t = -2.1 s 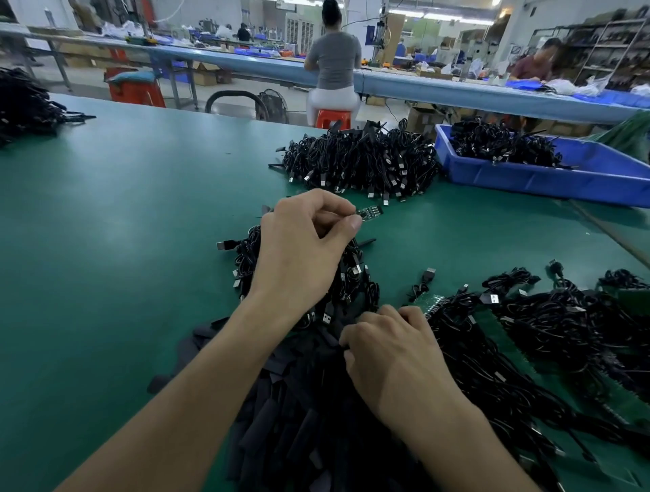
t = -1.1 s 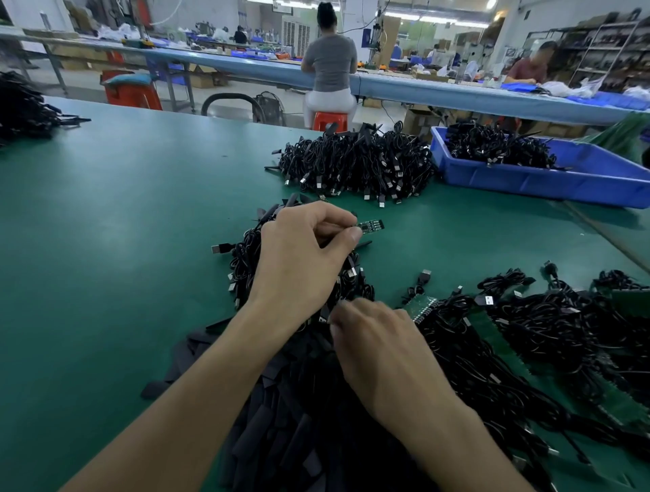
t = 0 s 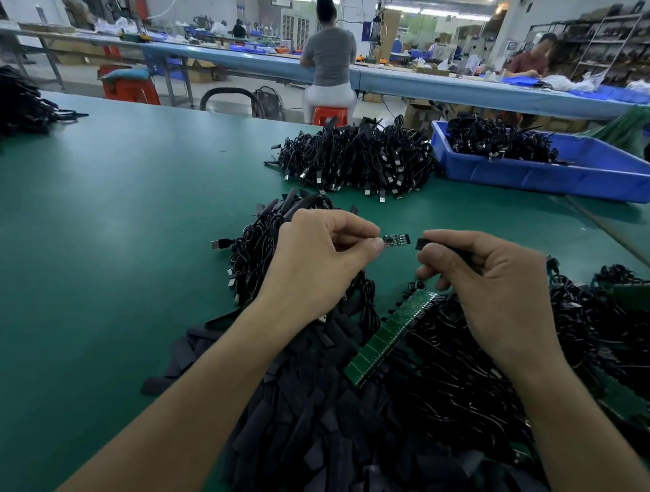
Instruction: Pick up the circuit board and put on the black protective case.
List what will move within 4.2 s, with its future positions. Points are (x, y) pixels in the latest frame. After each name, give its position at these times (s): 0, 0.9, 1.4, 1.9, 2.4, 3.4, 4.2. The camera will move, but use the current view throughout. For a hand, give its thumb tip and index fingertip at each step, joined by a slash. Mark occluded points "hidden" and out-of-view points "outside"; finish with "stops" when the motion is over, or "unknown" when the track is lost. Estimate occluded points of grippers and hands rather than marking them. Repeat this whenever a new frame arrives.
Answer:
small circuit board with black cable: (395, 240) (381, 221) (380, 225) (392, 240) (402, 241) (403, 265) (407, 263)
black protective sleeve: (441, 250) (377, 326) (344, 366) stops
black protective sleeve: hidden hidden (398, 274) (434, 250) (448, 248) (436, 271) (445, 265)
left hand: (380, 241)/(378, 233) (366, 224)/(368, 217) (364, 228)/(368, 220) (379, 243)/(377, 237) (386, 245)/(385, 245) (399, 272)/(399, 258) (401, 253)/(394, 283)
right hand: (426, 248)/(423, 234) (331, 344)/(323, 329) (382, 274)/(377, 263) (426, 254)/(420, 231) (441, 240)/(440, 235) (415, 278)/(403, 253) (423, 263)/(416, 248)

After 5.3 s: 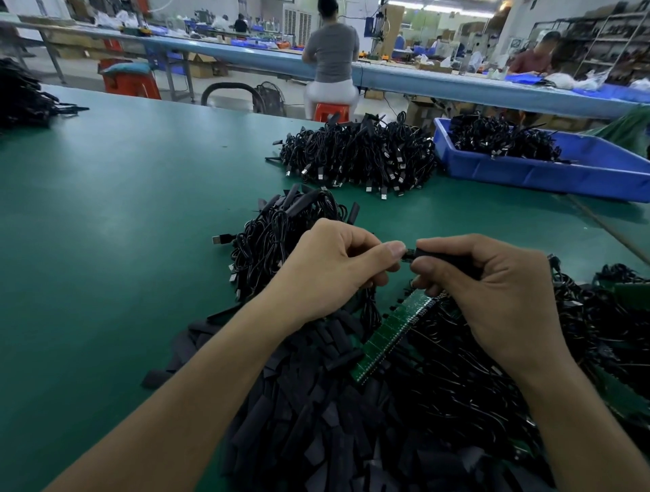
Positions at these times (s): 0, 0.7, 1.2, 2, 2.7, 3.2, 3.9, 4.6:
small circuit board with black cable: (408, 255) (410, 258) (409, 254) (410, 258) (412, 244) (403, 240) (402, 222) (308, 212)
black protective sleeve: (445, 261) (446, 262) (446, 259) (442, 259) (433, 224) (425, 216) (448, 201) hidden
green circuit board strip with cables: (393, 333) (393, 333) (393, 333) (393, 333) (393, 333) (393, 333) (393, 333) (404, 326)
left hand: (401, 243)/(397, 271) (398, 251)/(398, 274) (400, 243)/(399, 271) (399, 252)/(402, 273) (404, 247)/(407, 264) (404, 244)/(410, 256) (393, 254)/(401, 245) (324, 214)/(309, 198)
right hand: (417, 263)/(417, 241) (420, 268)/(419, 246) (421, 275)/(424, 235) (415, 263)/(420, 241) (427, 228)/(459, 192) (411, 234)/(437, 183) (477, 210)/(502, 176) (410, 280)/(407, 269)

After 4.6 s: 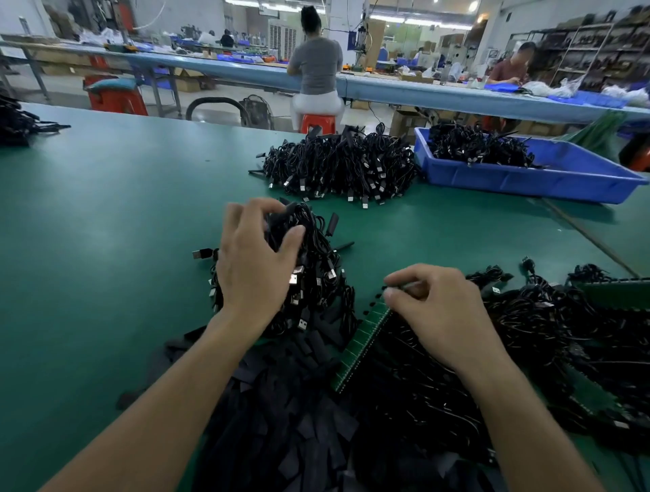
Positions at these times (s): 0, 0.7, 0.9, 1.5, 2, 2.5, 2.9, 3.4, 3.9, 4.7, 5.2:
green circuit board strip with cables: (366, 335) (336, 308) (337, 297) (380, 271) (379, 281) (390, 289) (398, 293) (421, 275) (393, 283) (372, 278) (372, 278)
small circuit board with black cable: hidden hidden hidden hidden hidden hidden (370, 294) (347, 264) (272, 156) (356, 228) (361, 234)
black protective sleeve: hidden hidden hidden hidden hidden hidden hidden hidden hidden (334, 333) (401, 256)
left hand: (299, 226)/(283, 211) (337, 293)/(343, 272) (338, 285)/(343, 264) (362, 287)/(350, 281) (380, 296)/(367, 290) (368, 302)/(358, 296) (373, 308)/(362, 305) (362, 271)/(363, 275) (271, 160)/(285, 146) (343, 232)/(351, 219) (345, 242)/(349, 231)
right hand: (384, 288)/(381, 277) (447, 303)/(450, 279) (421, 300)/(431, 277) (407, 262)/(408, 266) (370, 292)/(357, 271) (367, 292)/(369, 294) (371, 301)/(374, 302) (399, 282)/(390, 280) (377, 290)/(351, 270) (314, 343)/(328, 330) (381, 261)/(378, 241)

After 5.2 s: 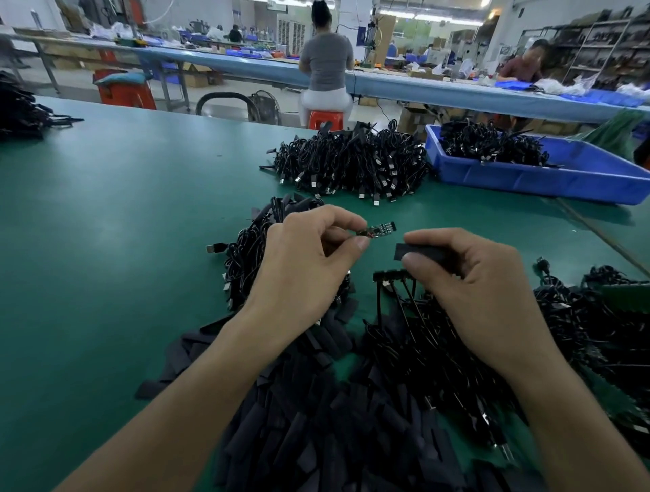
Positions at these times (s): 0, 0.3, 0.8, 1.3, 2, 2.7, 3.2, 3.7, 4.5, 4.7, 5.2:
small circuit board with black cable: (381, 230) (386, 236) (394, 239) (402, 239) (400, 247) (396, 260) (400, 255) (400, 258) stops
black protective sleeve: (424, 254) (415, 258) (438, 246) (438, 244) (439, 250) (434, 268) (432, 258) (437, 261) (432, 264) (431, 266) (420, 247)
left hand: (365, 238)/(369, 228) (369, 244)/(372, 232) (375, 247)/(377, 237) (382, 248)/(385, 240) (380, 252)/(388, 246) (380, 256)/(384, 249) (382, 255)/(383, 254) (386, 259)/(387, 254) (386, 258)/(382, 277) (387, 262)/(384, 279) (393, 265)/(396, 282)
right hand: (401, 258)/(400, 237) (398, 262)/(394, 243) (426, 241)/(422, 237) (441, 236)/(428, 235) (429, 252)/(423, 235) (427, 277)/(412, 258) (432, 258)/(419, 250) (427, 264)/(415, 248) (420, 264)/(411, 255) (420, 274)/(408, 257) (415, 244)/(436, 216)

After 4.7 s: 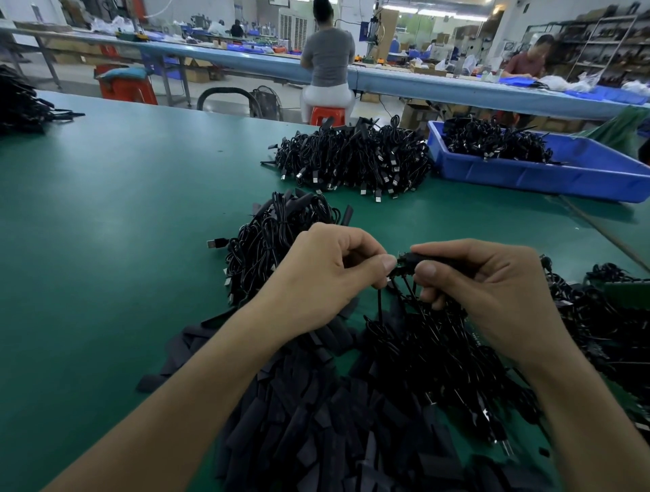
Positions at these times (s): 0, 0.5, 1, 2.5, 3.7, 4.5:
green circuit board strip with cables: (402, 272) (402, 272) hidden (416, 271) (428, 276) (422, 284)
small circuit board with black cable: (400, 261) (399, 257) (396, 246) (285, 227) hidden hidden
black protective sleeve: (433, 261) (423, 241) (414, 222) hidden hidden hidden
small circuit board with black cable: hidden hidden hidden hidden (393, 278) (331, 184)
left hand: (389, 257)/(385, 274) (395, 260)/(397, 277) (395, 252)/(405, 262) (294, 219)/(287, 212) (400, 294)/(388, 286) (334, 186)/(342, 164)
right hand: (422, 268)/(410, 252) (418, 239)/(439, 211) (398, 237)/(427, 186) (399, 280)/(395, 265) (406, 274)/(397, 282) (379, 283)/(368, 263)

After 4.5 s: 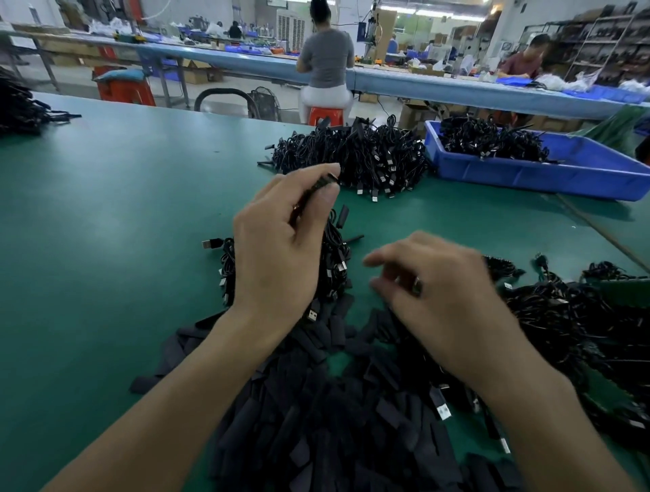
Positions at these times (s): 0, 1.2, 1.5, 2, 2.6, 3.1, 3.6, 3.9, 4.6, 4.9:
green circuit board strip with cables: (414, 283) (405, 258) stops
small circuit board with black cable: (323, 184) (377, 239) (378, 237) (383, 240) (387, 244) (388, 259) (389, 257) (387, 259) (384, 250) (379, 239)
black protective sleeve: hidden (435, 257) (426, 247) (430, 242) (424, 247) (423, 260) (421, 260) (418, 261) (404, 234) (402, 220)
left hand: (325, 185)/(334, 163) (358, 234)/(372, 227) (353, 232)/(371, 230) (362, 234)/(378, 241) (368, 236)/(384, 247) (372, 251)/(384, 260) (380, 256)/(369, 266) (378, 258)/(373, 274) (380, 251)/(385, 266) (379, 243)/(389, 254)
right hand: (372, 282)/(361, 262) (404, 259)/(388, 241) (415, 245)/(408, 224) (412, 244)/(412, 226) (402, 254)/(408, 228) (405, 273)/(400, 246) (397, 264)/(398, 249) (404, 266)/(399, 249) (406, 234)/(422, 209) (392, 234)/(424, 187)

